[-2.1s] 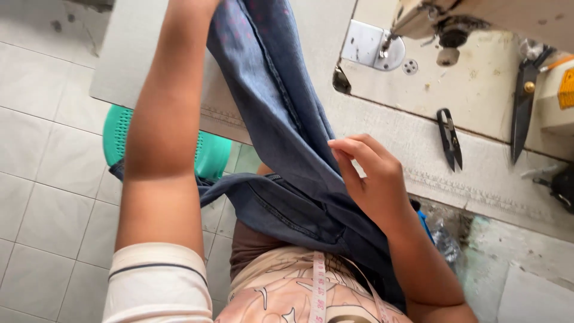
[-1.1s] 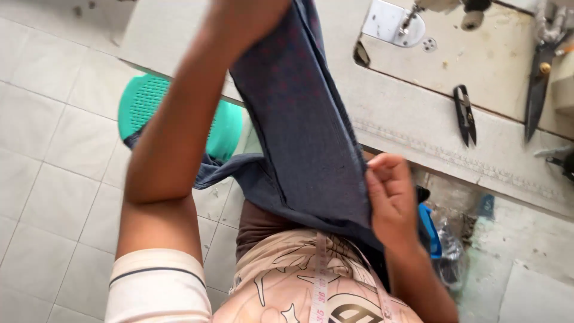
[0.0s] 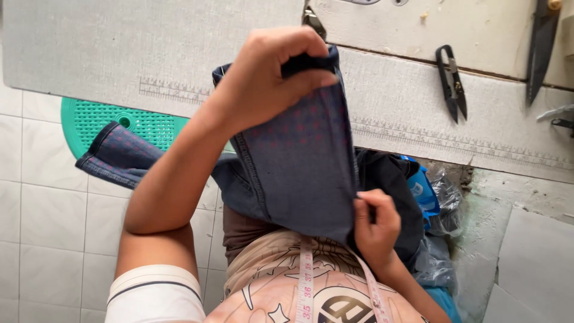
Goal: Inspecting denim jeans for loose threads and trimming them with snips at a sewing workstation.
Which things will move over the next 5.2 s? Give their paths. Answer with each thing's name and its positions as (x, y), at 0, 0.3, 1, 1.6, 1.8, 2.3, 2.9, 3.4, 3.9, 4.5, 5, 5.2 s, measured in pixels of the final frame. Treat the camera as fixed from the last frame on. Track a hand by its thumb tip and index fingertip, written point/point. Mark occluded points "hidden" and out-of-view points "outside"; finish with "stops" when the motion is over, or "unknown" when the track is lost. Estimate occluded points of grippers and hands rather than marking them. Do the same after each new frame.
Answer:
blue denim jeans: (296, 175) (319, 191) (342, 187) (353, 223) (321, 199) (339, 198) (299, 137) (300, 139) (298, 139) (298, 139) (293, 147) (291, 151)
small black thread snips: (451, 83) (451, 83) (464, 104) (373, 179) (312, 149) (324, 154) (352, 158) (353, 161) (358, 157) (355, 155) (339, 169) (335, 173)
left hand: (336, 79)/(322, 61) (389, 157)/(400, 150) (460, 100)/(476, 98) (393, 208)/(422, 134) (332, 138)/(334, 144) (339, 144)/(354, 122) (359, 162)/(355, 145) (360, 161)/(355, 146) (365, 158)/(360, 145) (361, 158)/(354, 146) (350, 171)/(345, 167) (346, 177)/(343, 168)
right hand: (361, 201)/(361, 197) (400, 178)/(417, 137) (426, 193)/(440, 191) (419, 200)/(431, 190) (394, 189)/(383, 177) (379, 152)/(374, 143) (375, 155)/(375, 145) (375, 155)/(374, 145) (373, 159)/(374, 154) (377, 157)/(375, 146) (379, 163)/(371, 160) (379, 167)/(371, 165)

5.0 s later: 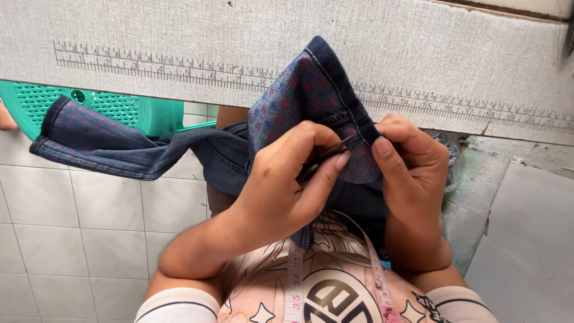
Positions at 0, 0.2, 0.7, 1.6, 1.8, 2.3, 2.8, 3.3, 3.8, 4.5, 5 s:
blue denim jeans: (269, 124) (267, 129) (263, 137) (265, 136) (261, 136) (250, 148) (240, 164) (219, 172) (233, 173) (270, 167) (254, 168)
small black thread snips: (326, 155) (321, 161) (320, 171) (328, 167) (321, 168) (317, 167) (309, 157) (282, 165) (296, 174) (324, 210) (293, 209)
left hand: (341, 156)/(335, 151) (336, 164)/(332, 153) (336, 176)/(330, 170) (344, 172)/(331, 134) (343, 172)/(327, 137) (337, 172)/(311, 136) (345, 162)/(304, 109) (323, 172)/(288, 125) (323, 175)/(307, 138) (313, 220)/(321, 198) (297, 219)/(290, 193)
right hand: (378, 140)/(368, 136) (378, 146)/(367, 142) (361, 166)/(360, 162) (365, 167)/(362, 159) (369, 178)/(368, 164) (374, 177)/(372, 167) (363, 167)/(362, 148) (344, 182)/(358, 160) (347, 178)/(338, 157) (346, 177)/(343, 181) (329, 189)/(328, 181)

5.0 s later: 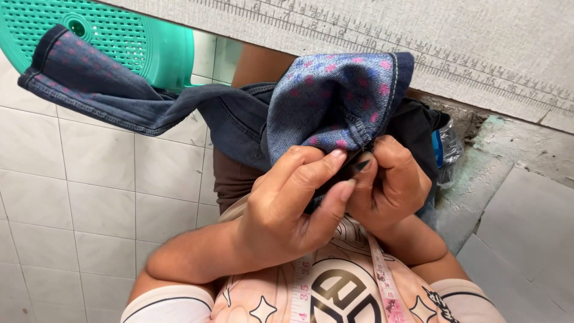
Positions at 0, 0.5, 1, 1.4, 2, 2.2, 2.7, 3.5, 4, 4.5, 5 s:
blue denim jeans: (287, 127) (280, 126) (281, 118) (282, 113) (277, 108) (274, 103) (285, 106) (367, 113) (313, 105) (309, 109) (298, 108)
small black thread snips: (341, 175) (330, 166) (318, 163) (327, 155) (304, 157) (303, 151) (347, 147) (395, 81) (382, 138) (375, 141) (376, 151)
left hand: (344, 186)/(339, 156) (333, 172)/(333, 154) (338, 160)/(329, 158) (340, 154)/(335, 152) (336, 144)/(328, 147) (331, 149)/(327, 148) (358, 139)/(357, 126) (449, 134)/(422, 7) (374, 151)/(360, 150) (366, 153)/(349, 158) (383, 157)/(361, 154)
right hand: (374, 160)/(369, 152) (362, 156)/(360, 161) (356, 153)/(362, 157) (364, 148)/(362, 146) (349, 147)/(356, 148) (361, 141)/(362, 146) (402, 137)/(376, 117) (420, 142)/(400, 124) (426, 141)/(408, 129) (419, 138)/(404, 134) (394, 164)/(392, 147)

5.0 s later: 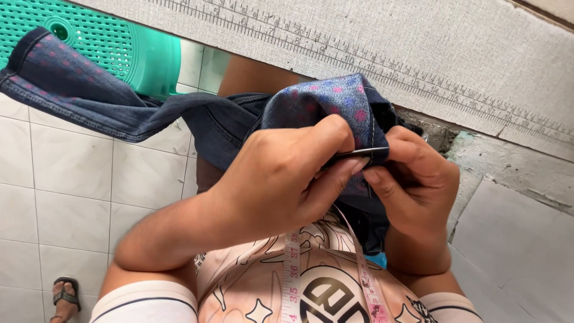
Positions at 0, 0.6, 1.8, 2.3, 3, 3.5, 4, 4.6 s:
blue denim jeans: (280, 115) (275, 108) (284, 118) (277, 118) (271, 115) (327, 168) (307, 160) (282, 103)
small black thread snips: (350, 154) (346, 145) (362, 156) (358, 167) (350, 160) (310, 102) (373, 29) (361, 89)
left hand: (356, 160)/(337, 157) (361, 151)/(338, 149) (356, 165)/(334, 159) (361, 175)/(345, 165) (354, 170)/(342, 159) (353, 118)/(339, 82) (397, 39)/outside (346, 170)/(347, 120)
right hand: (368, 169)/(367, 153) (385, 184)/(384, 147) (390, 160)/(384, 154) (373, 184)/(375, 169) (372, 187)/(371, 162) (400, 142)/(406, 95) (369, 138)/(362, 139) (379, 127)/(373, 154)

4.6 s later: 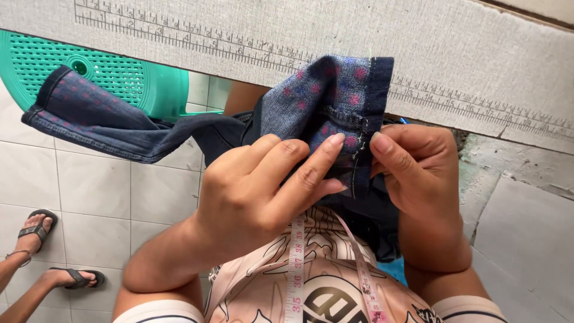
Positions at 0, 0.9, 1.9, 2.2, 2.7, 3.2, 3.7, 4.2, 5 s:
blue denim jeans: (283, 121) (281, 137) (291, 120) (283, 112) (277, 103) (290, 143) (293, 138) (296, 137) (291, 103)
small black thread snips: (350, 108) (343, 175) (330, 160) (315, 156) (316, 143) hidden hidden hidden (343, 149)
left hand: (342, 183)/(340, 136) (335, 176)/(316, 199) (348, 156)/(349, 152) (333, 146)/(333, 143) (341, 156)/(336, 117) unknown
right hand: (376, 138)/(373, 164) (374, 137)/(382, 167) (372, 152)/(369, 134) (390, 156)/(385, 163) (385, 133)/(386, 151) (387, 137)/(371, 149) (388, 133)/(373, 147) (385, 130)/(370, 145) (397, 135)/(390, 154)

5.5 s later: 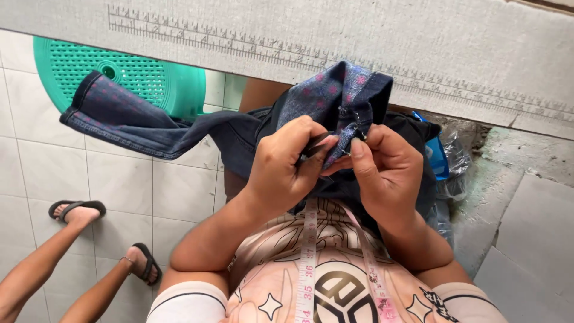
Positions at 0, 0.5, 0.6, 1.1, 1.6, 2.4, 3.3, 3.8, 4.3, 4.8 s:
blue denim jeans: (287, 112) (287, 97) (274, 119) (271, 124) (269, 122) (269, 98) (274, 119) (273, 117) (288, 88) (305, 83)
small black thread snips: (316, 145) (287, 136) (305, 153) (302, 154) (309, 144) (304, 136) (320, 143) (313, 138) (300, 128) (311, 122)
left hand: (328, 141)/(322, 149) (301, 152)/(283, 110) (300, 166)/(300, 136) (304, 159)/(299, 139) (310, 145)/(304, 138) (313, 132)/(319, 130) (318, 153)/(312, 127) (313, 138)/(308, 128) (305, 118)/(302, 117) (316, 112)/(317, 109)
right hand: (354, 144)/(364, 164) (343, 139)/(334, 137) (343, 139)/(336, 136) (343, 141)/(340, 139) (342, 141)/(336, 140) (349, 132)/(344, 141) (350, 131)/(343, 128) (341, 135)/(335, 132) (345, 129)/(346, 151) (347, 131)/(346, 144)

